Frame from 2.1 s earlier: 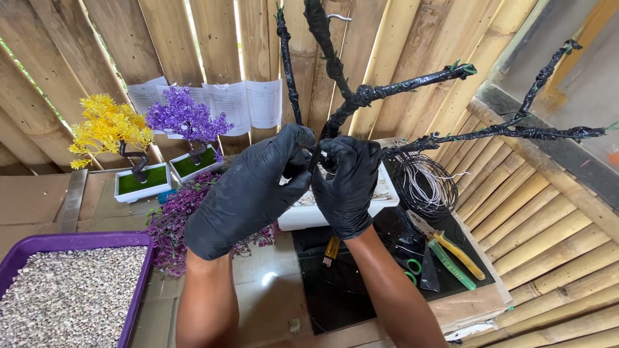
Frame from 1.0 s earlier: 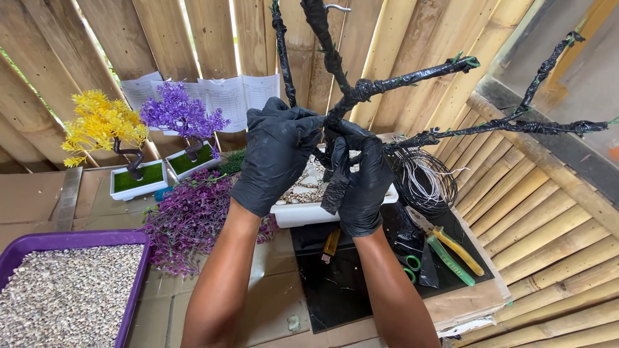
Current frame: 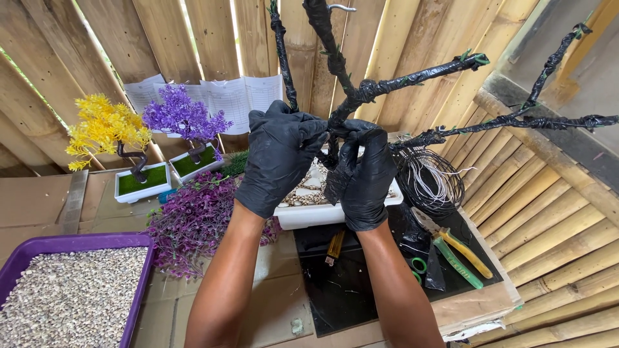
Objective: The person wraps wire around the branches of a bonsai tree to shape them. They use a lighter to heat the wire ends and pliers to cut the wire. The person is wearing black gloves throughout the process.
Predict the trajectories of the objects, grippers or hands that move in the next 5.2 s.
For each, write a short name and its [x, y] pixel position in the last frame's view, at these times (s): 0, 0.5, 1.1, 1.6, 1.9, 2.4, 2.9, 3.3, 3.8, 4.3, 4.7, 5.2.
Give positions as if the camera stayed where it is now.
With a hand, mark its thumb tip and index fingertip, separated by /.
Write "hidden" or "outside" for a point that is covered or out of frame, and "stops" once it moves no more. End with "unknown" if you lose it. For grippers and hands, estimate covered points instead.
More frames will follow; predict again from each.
black plastic strip: [340, 174] [354, 168] [364, 146] [345, 126] [344, 121] [351, 111] [348, 114] [343, 116] [326, 127] [331, 134] [333, 138] [336, 143]
left hand: [336, 137]/[327, 115] [347, 136]/[328, 118] [344, 137]/[331, 118] [341, 134]/[325, 118] [343, 147]/[324, 120] [325, 94]/[334, 89] [331, 100]/[356, 51] [335, 97]/[332, 112] [317, 110]/[334, 76] [328, 132]/[330, 133] [322, 142]/[330, 142] [328, 147]/[330, 153]
right hand: [356, 129]/[347, 128] [358, 123]/[357, 119] [368, 122]/[357, 104] [345, 111]/[345, 119] [334, 103]/[340, 110] [349, 109]/[352, 122] [339, 108]/[345, 104] [341, 105]/[341, 98] [347, 103]/[347, 106] [362, 102]/[363, 118] [360, 102]/[355, 94] [358, 103]/[353, 92]

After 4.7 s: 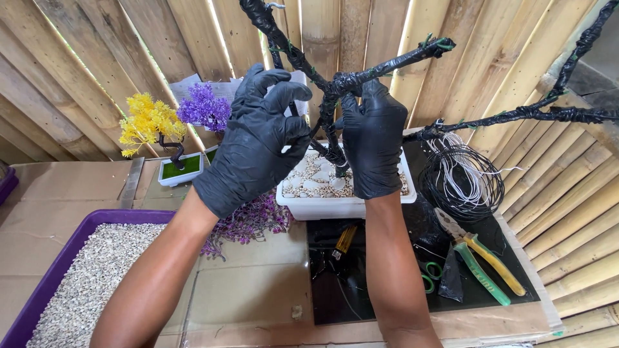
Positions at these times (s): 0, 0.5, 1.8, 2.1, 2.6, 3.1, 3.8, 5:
black plastic strip: [316, 129] [318, 134] [332, 148] [335, 148] [336, 126] [334, 110] [333, 107] [336, 102]
left hand: [303, 132]/[307, 132] [306, 137]/[304, 143] [359, 179]/[344, 160] [353, 170]/[343, 159] [324, 143]/[311, 130] [323, 121]/[322, 108] [322, 125]/[323, 107] [330, 88]/[340, 34]
right hand: [348, 92]/[343, 84] [345, 93]/[342, 82] [330, 142]/[330, 132] [332, 138]/[334, 135] [336, 113]/[349, 116] [353, 107]/[355, 101] [335, 106]/[349, 105] [354, 95]/[349, 82]

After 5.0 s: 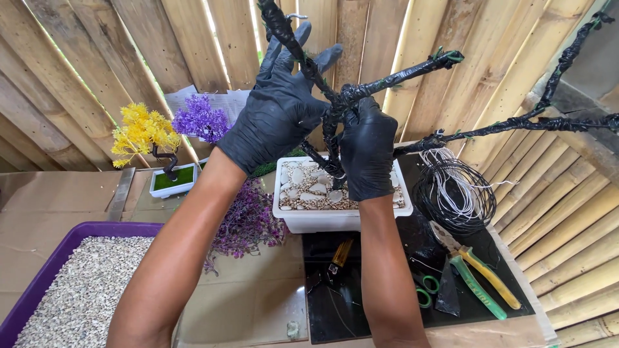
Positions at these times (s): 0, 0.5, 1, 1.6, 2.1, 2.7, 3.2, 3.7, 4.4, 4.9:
black plastic strip: [336, 116] [335, 114] [318, 135] [315, 140] [327, 147] hidden hidden [331, 138] [332, 130] [335, 128]
left hand: [330, 103]/[342, 51] [337, 93]/[354, 61] [313, 123]/[315, 88] [304, 150]/[298, 154] [318, 158]/[312, 171] [350, 150]/[343, 156] [357, 149]/[351, 153] [326, 141]/[319, 129] [333, 137]/[327, 125] [332, 134]/[330, 129]
right hand: [354, 110]/[348, 97] [347, 111]/[346, 96] [340, 108]/[340, 94] [332, 138]/[327, 135] [329, 140]/[327, 137] [330, 137]/[333, 138] [332, 147]/[335, 148] [339, 136]/[352, 151] [341, 125]/[347, 135] [342, 116]/[345, 120]

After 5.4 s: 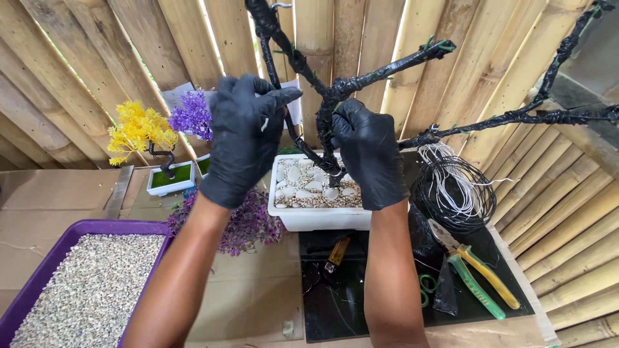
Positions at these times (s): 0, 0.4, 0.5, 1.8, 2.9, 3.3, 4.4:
black plastic strip: [328, 120] [325, 118] [325, 118] [324, 114] [316, 130] [318, 131] [323, 136]
left hand: [272, 104]/[285, 94] [322, 104]/[329, 111] [332, 108]/[335, 115] [324, 111]/[320, 117] [312, 139]/[303, 138] [311, 135]/[303, 139] [318, 143]/[314, 146]
right hand: [326, 115]/[330, 130] [336, 118]/[328, 121] [333, 115]/[330, 125] [335, 117]/[337, 113] [317, 139]/[321, 141] [313, 132]/[322, 139] [313, 129]/[318, 132]

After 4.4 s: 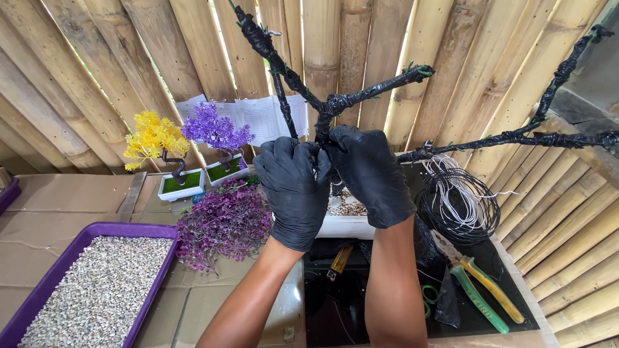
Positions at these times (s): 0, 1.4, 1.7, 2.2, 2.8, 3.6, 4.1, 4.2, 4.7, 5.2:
left hand: [317, 151]/[312, 154] [316, 146]/[312, 152] [314, 144]/[310, 146] [318, 147]/[314, 161] [321, 155]/[305, 142] [311, 160]/[317, 145] [304, 159]/[315, 147] [303, 158]/[312, 146] [302, 158]/[312, 147] [299, 149]/[307, 137]
right hand: [312, 137]/[317, 140] [315, 143]/[322, 147] [314, 140]/[325, 145] [314, 134]/[325, 139] [322, 141]/[326, 147] [325, 154]/[329, 147] [320, 156]/[319, 147] [322, 154]/[322, 145] [319, 149]/[318, 145] [318, 147]/[315, 144]

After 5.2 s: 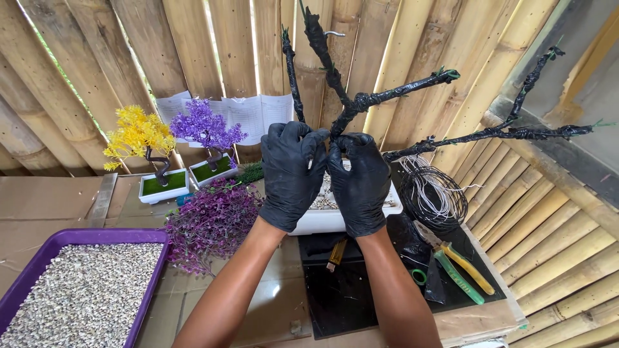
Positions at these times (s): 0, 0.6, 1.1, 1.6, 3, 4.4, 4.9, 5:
black plastic strip: [332, 139] [333, 139] [333, 136] [334, 138] [336, 134] [340, 126] stops
left hand: [315, 145]/[325, 134] [324, 138]/[326, 132] [326, 130]/[328, 131] [334, 136]/[327, 129] [332, 143]/[327, 137] [338, 131]/[332, 121] stops
right hand: [337, 143]/[335, 139] [335, 137]/[338, 134] [335, 138]/[340, 137] [342, 149]/[348, 143] [362, 243]/[364, 224] [369, 279]/[366, 273] stops

